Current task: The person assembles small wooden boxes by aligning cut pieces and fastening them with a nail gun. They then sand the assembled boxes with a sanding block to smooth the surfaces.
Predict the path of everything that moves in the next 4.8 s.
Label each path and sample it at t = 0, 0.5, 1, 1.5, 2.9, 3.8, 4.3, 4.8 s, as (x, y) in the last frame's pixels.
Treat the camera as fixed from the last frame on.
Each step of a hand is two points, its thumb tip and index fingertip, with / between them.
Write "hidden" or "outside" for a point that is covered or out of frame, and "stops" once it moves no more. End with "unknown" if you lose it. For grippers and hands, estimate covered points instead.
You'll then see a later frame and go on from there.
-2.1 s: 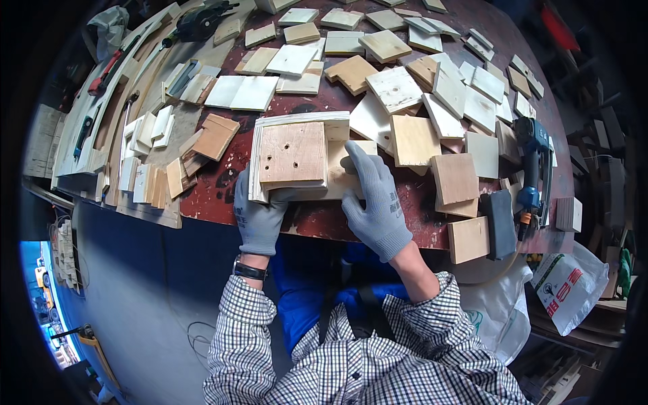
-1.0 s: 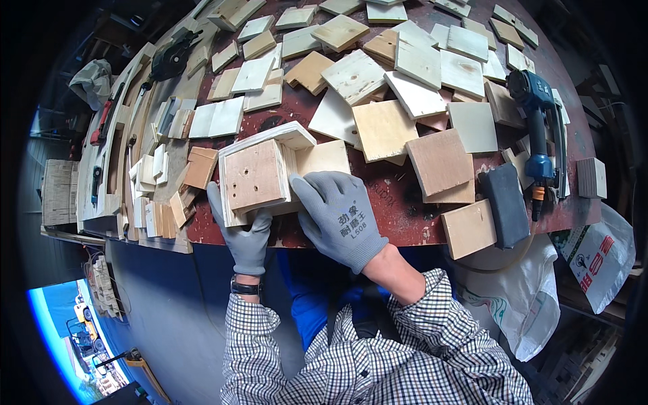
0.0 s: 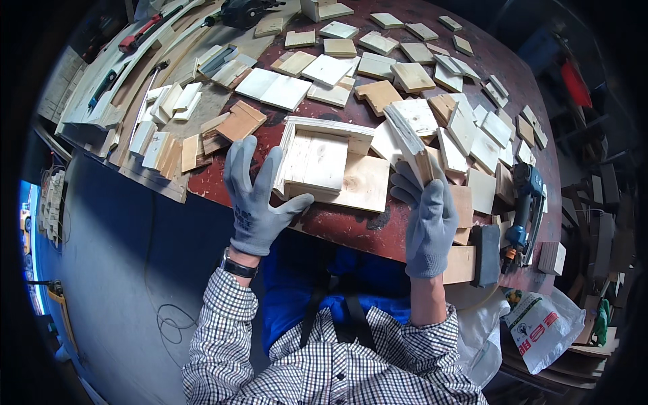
wooden corner jig: (324, 128) (329, 129) (329, 129) (327, 132) (327, 132) (328, 140) (327, 142) (326, 135)
plywood square with holes: (410, 142) (387, 182) (318, 158) (317, 161) (318, 160) hidden hidden hidden
pale wood square: (316, 161) (317, 149) (266, 110) (226, 200) (193, 218) (327, 168) (318, 170) (314, 163)
left hand: (312, 197)/(274, 145) (293, 164)/(295, 138) (227, 160)/(217, 132) (213, 234)/(207, 216) (179, 267)/(153, 231) (309, 204)/(314, 177) (313, 202)/(293, 155) (301, 199)/(289, 146)
right hand: (436, 182)/(421, 156) (404, 211)/(404, 190) (321, 189)/(339, 150) (326, 193)/(353, 155) (329, 191)/(352, 156) (329, 217)/(360, 165) (323, 214)/(354, 162) (337, 206)/(355, 156)

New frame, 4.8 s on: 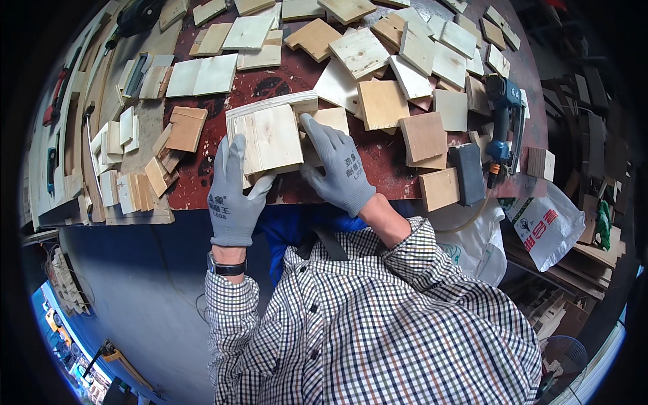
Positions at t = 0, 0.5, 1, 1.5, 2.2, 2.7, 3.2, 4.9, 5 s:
wooden corner jig: (271, 103) (271, 102) (276, 100) (272, 103) (273, 105) (273, 100) (278, 99) (264, 118) (266, 120)
plywood square with holes: hidden hidden hidden hidden hidden hidden (276, 130) (289, 119) (300, 107)
pale wood square: (269, 139) (273, 137) (273, 135) (252, 141) (267, 144) (270, 134) (351, 124) (301, 106) (312, 97)
reddish plywood square: hidden hidden hidden hidden hidden hidden hidden (285, 124) (296, 112)
left hand: (271, 174)/(239, 134) (270, 173)/(241, 134) (263, 165)/(242, 131) (254, 169)/(224, 136) (265, 172)/(237, 140) (273, 163)/(214, 132) (268, 164)/(224, 129) (278, 146)/(251, 126) (279, 147)/(251, 126)
right hand: (308, 166)/(307, 115) (303, 168)/(306, 116) (303, 165)/(308, 117) (319, 153)/(325, 107) (309, 163)/(315, 121) (296, 162)/(287, 127) (371, 161)/(371, 131) (310, 138)/(309, 87) (320, 138)/(323, 87)

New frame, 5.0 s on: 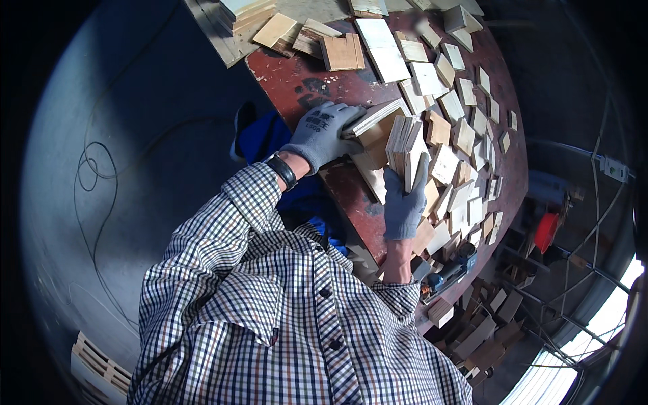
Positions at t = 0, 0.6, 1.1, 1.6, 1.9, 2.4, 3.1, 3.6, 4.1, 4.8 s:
wooden corner jig: (373, 122) (401, 130) (388, 123) (384, 116) (392, 106) stops
pale wood square: (414, 153) (369, 234) (362, 229) (361, 232) (368, 232) (378, 226) (407, 233) (398, 228) (393, 227) hidden
reddish plywood square: (394, 145) (362, 216) (388, 218) (386, 217) (390, 218) (392, 221) (395, 226) (388, 231) (387, 230) (398, 234)
left hand: (357, 144)/(362, 110) (343, 145)/(347, 108) (327, 127)/(324, 97) (319, 122)/(314, 93) (326, 127)/(316, 97) (334, 137)/(328, 103) (323, 144)/(316, 89) (358, 252)/(398, 199) (358, 240)/(406, 201) (368, 248)/(406, 216)
right hand: (387, 175)/(423, 157) (358, 253)/(392, 238) (346, 251)/(384, 233) (350, 255)/(382, 235) (344, 254)/(390, 238) (352, 234)/(399, 223) (408, 251)/(388, 214) (399, 241)/(381, 208) (387, 236)/(381, 222) (440, 294)/(443, 288)

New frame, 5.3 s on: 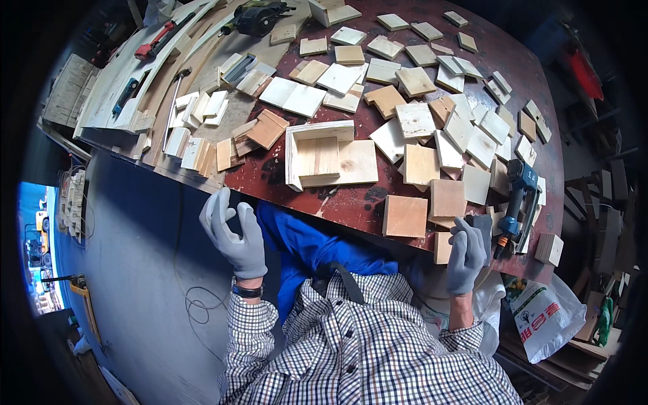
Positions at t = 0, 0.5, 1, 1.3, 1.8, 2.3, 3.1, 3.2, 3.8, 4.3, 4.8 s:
wooden corner jig: (320, 134) (320, 134) (320, 134) (320, 134) (321, 133) (319, 140) (318, 136) (313, 137) (313, 137) (306, 141) (308, 142)
left hand: (243, 206)/(225, 189) (221, 186)/(202, 168) (195, 194)/(173, 180) (276, 184)/(241, 147) (322, 179)/(290, 151) (323, 186)/(290, 160) (316, 181)/(284, 162) (316, 181)/(284, 163) (322, 180)/(281, 154) (326, 185)/(293, 157) (318, 184)/(289, 159)
right hand: (461, 234)/(458, 220) (445, 238)/(444, 225) (450, 221)/(447, 209) (451, 222)/(450, 211) (446, 217)/(445, 203) (337, 184)/(345, 169) (369, 170)/(380, 153) (448, 159)/(463, 147) (330, 129)/(340, 106) (317, 133)/(317, 130) (326, 134)/(327, 114)

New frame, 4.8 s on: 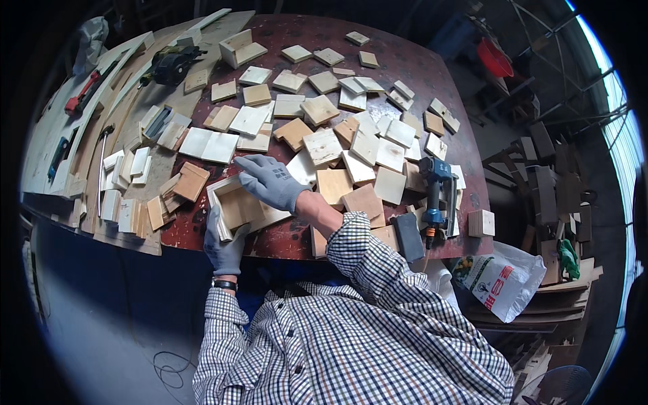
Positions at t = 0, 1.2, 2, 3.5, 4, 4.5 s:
wooden corner jig: (229, 188) (243, 184) (236, 185) (227, 189) stops
blue pneumatic nail gun: (438, 192) (460, 182) (289, 189) (282, 181) (264, 194) (260, 202)
right hand: (245, 178)/(242, 158) (444, 183)/(453, 182) (292, 205)/(298, 205) (282, 202)/(280, 195) (261, 213)/(269, 212) (259, 224)/(271, 221)

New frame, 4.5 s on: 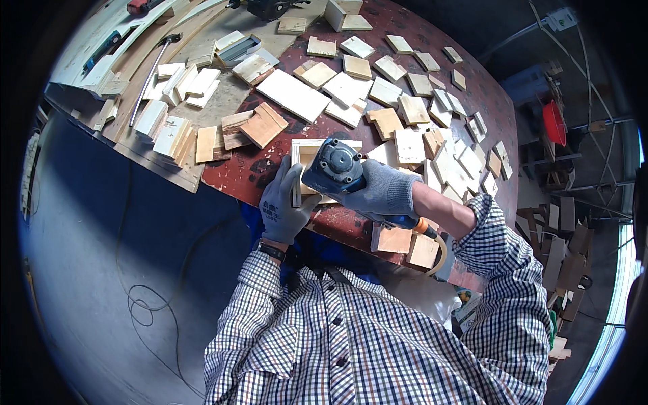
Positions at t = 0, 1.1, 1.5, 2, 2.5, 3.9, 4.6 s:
wooden corner jig: (306, 148) (351, 153) (351, 153) (351, 153) (351, 153) (326, 149) (307, 145)
reddish plywood square: (392, 239) (392, 239) (388, 229) (310, 163) (307, 167) (314, 167) (315, 171)
blue pneumatic nail gun: (350, 178) (487, 284) (469, 294) (465, 279) (466, 285) (422, 201) (373, 156)
left hand: (318, 199)/(298, 166) (365, 257)/(378, 224) (373, 250)/(389, 210) (303, 189)/(313, 152) (298, 186)/(304, 153) (309, 188)/(287, 161) (316, 193)/(293, 164)
right hand: (341, 199)/(348, 200) (477, 281)/(480, 274) (460, 292)/(464, 287) (455, 280)/(457, 276) (454, 285)/(457, 280) (410, 225)/(404, 212) (365, 175)/(363, 172)

